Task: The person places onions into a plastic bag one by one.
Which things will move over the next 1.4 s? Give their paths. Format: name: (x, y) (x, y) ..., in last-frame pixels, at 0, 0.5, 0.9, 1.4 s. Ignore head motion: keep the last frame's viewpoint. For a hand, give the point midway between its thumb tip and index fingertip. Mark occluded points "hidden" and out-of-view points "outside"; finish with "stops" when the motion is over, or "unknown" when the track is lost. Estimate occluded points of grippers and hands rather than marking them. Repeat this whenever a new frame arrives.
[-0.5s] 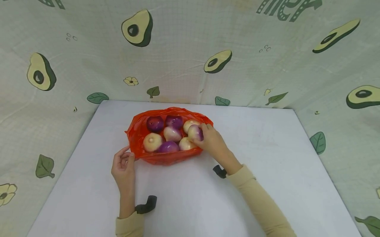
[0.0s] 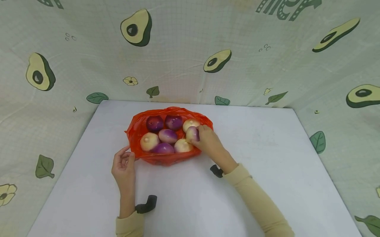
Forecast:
white and purple peeled onion: (193, 135) (189, 137) (188, 140) (183, 137)
right hand: (194, 135) (190, 137) (190, 139) (185, 135)

